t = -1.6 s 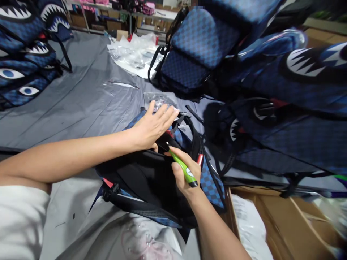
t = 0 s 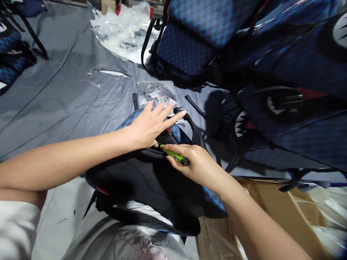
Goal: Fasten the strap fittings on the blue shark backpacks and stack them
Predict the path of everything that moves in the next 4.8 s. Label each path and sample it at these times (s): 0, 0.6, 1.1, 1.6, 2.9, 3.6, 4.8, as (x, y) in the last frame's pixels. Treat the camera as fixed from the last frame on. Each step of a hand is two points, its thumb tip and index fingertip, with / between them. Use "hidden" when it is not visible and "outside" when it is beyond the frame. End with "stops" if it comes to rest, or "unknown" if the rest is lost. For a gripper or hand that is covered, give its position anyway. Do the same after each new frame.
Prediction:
blue checkered shark backpack: (152, 177) (151, 175) (151, 174) (150, 174) (149, 174) (158, 189) (162, 197)
green pen-shaped tool with black end: (175, 156) (174, 154) (172, 152) (171, 152) (172, 153) (164, 159) (152, 170)
left hand: (157, 140)/(184, 111) (160, 134)/(181, 111) (161, 134)/(182, 110) (161, 133)/(181, 110) (161, 133)/(181, 110) (140, 142)/(168, 105) (121, 153)/(145, 112)
right hand: (169, 157)/(160, 149) (167, 154)/(158, 147) (166, 154)/(158, 146) (166, 154)/(157, 146) (165, 154)/(157, 146) (156, 160)/(149, 151) (146, 173)/(139, 166)

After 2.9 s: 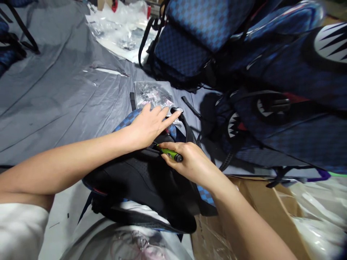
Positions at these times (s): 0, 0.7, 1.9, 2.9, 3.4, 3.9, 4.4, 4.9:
blue checkered shark backpack: (147, 175) (156, 190) (160, 197) (159, 192) (156, 194) (152, 190) (147, 188) (146, 188)
green pen-shaped tool with black end: (170, 153) (162, 160) (150, 171) (169, 157) (154, 166) (140, 156) (138, 154) (137, 154)
left hand: (159, 134)/(179, 111) (139, 142)/(167, 106) (118, 154)/(143, 112) (119, 144)/(145, 114) (117, 144)/(127, 108) (119, 142)/(129, 109) stops
right hand: (163, 154)/(155, 147) (155, 161)/(148, 152) (145, 174)/(137, 167) (152, 161)/(155, 147) (147, 168)/(144, 158) (134, 157)/(129, 150) stops

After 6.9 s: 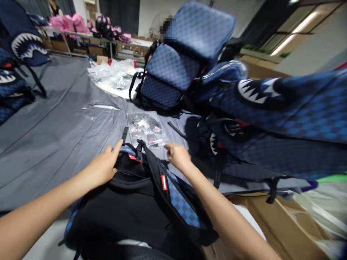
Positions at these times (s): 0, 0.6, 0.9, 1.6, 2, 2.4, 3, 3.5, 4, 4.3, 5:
blue checkered shark backpack: (138, 206) (145, 188) (141, 186) (138, 200) (135, 216) (125, 251) (126, 233) (130, 229) (133, 225) (130, 227) (136, 233)
green pen-shaped tool with black end: hidden (171, 148) (172, 151) (176, 161) (183, 175) (173, 215) (149, 184) (158, 175) (138, 169) (135, 173) (152, 169)
small black and pink card: hidden hidden hidden (163, 143) (161, 161) (141, 199) (131, 174) hidden hidden hidden hidden
left hand: (112, 168)/(121, 142) (114, 165)/(118, 142) (114, 166)/(119, 141) (113, 166)/(121, 141) (118, 165)/(119, 140) (138, 200)/(137, 196) (104, 189)/(91, 164) (104, 191)/(95, 170) (102, 189)/(94, 169) (100, 189)/(92, 168) (104, 193)/(98, 175)
right hand: (169, 153)/(164, 149) (154, 150)/(156, 146) unknown

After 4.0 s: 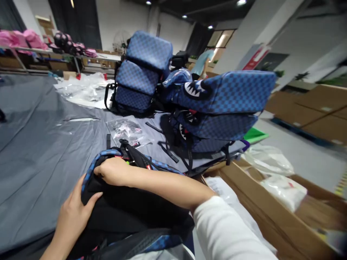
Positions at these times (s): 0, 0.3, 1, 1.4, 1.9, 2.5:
blue checkered shark backpack: (133, 209) (131, 213) (137, 213) (133, 207) (118, 196) (124, 192)
green pen-shaped tool with black end: (128, 163) (126, 167) (139, 159) (134, 165) (129, 172) hidden
left hand: (98, 189)/(86, 175) (96, 190)/(83, 175) (101, 191)/(91, 179) (103, 191)/(93, 176) (107, 192)/(93, 174) (104, 192)/(94, 175)
right hand: (101, 174)/(97, 178) (99, 178)/(96, 182) (115, 173)/(113, 176) (120, 175)/(116, 178) (130, 169)/(120, 178) (143, 164)/(136, 173)

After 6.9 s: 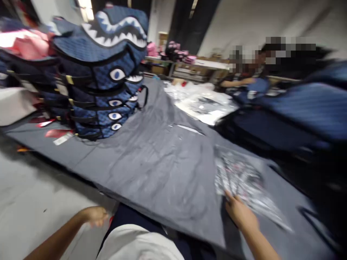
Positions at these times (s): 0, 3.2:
blue checkered shark backpack: (103, 49) (192, 215)
left hand: (115, 215)/(111, 221) (171, 240)/(186, 227)

